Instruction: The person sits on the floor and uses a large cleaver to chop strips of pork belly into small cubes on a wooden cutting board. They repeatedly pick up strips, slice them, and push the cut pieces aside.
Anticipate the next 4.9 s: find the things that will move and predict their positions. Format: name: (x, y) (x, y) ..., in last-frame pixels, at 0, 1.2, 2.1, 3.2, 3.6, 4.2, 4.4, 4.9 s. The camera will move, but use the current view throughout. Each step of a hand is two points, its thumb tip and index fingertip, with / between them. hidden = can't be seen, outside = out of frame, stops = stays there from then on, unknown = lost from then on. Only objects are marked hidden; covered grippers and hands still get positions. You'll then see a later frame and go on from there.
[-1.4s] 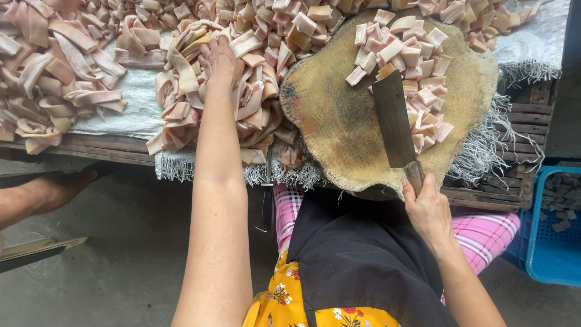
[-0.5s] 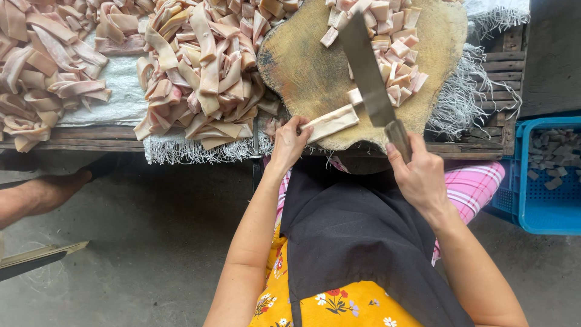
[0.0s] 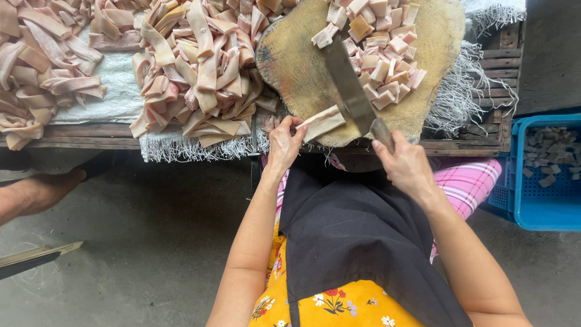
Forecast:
large cleaver: (350, 89) (344, 79) (325, 104) (424, 19) outside outside (403, 16) (395, 37)
heap of pork cubes: (379, 47) (379, 47) (379, 47) outside outside hidden hidden hidden
left hand: (304, 125)/(301, 122) (313, 121)/(311, 116) (306, 118)/(305, 108) (367, 43)/(389, 10) outside outside outside outside
right hand: (376, 143)/(386, 137) (371, 141)/(382, 133) (351, 153)/(365, 143) (404, 88)/(416, 90) (377, 28)/(388, 26) (420, 55)/(431, 44) (421, 86)/(431, 76) (403, 96)/(417, 88)

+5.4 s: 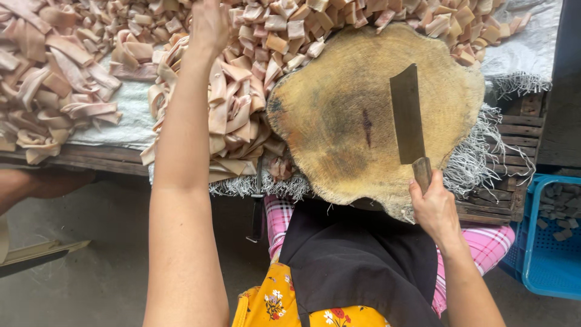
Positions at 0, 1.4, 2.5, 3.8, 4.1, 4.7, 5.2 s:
large cleaver: (409, 121) (398, 164) (375, 137) (349, 168) (331, 148) (368, 145) (352, 160)
pale pink pork strip: hidden (337, 179) (333, 183) (317, 186) (316, 188) (332, 182) (325, 182)
right hand: (412, 181)/(428, 174) (401, 218)/(415, 213) (375, 210)/(389, 207) (368, 223)/(380, 214) (349, 200)/(363, 194) (383, 215)/(394, 206) (371, 213)/(383, 205)

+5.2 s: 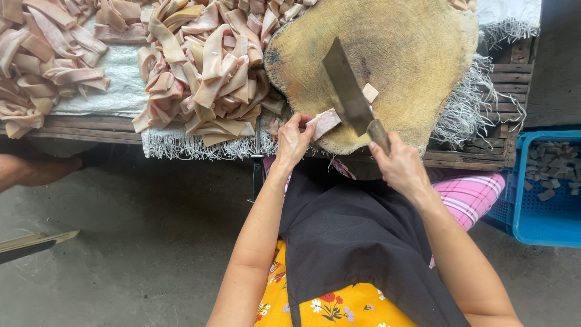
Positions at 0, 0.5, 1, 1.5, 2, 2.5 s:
large cleaver: (350, 91) (335, 100) (329, 99) (379, 93) (428, 98) (425, 96)
left hand: (312, 124)/(310, 120) (320, 118)/(317, 115) (310, 116)/(308, 107) (328, 125)/(323, 118) (394, 116)/(378, 85) (359, 102)/(367, 97)
right hand: (371, 142)/(382, 136) (360, 151)/(373, 141) (356, 150)/(369, 141) (391, 143)/(389, 142) (422, 153)/(425, 160) (417, 153)/(426, 161)

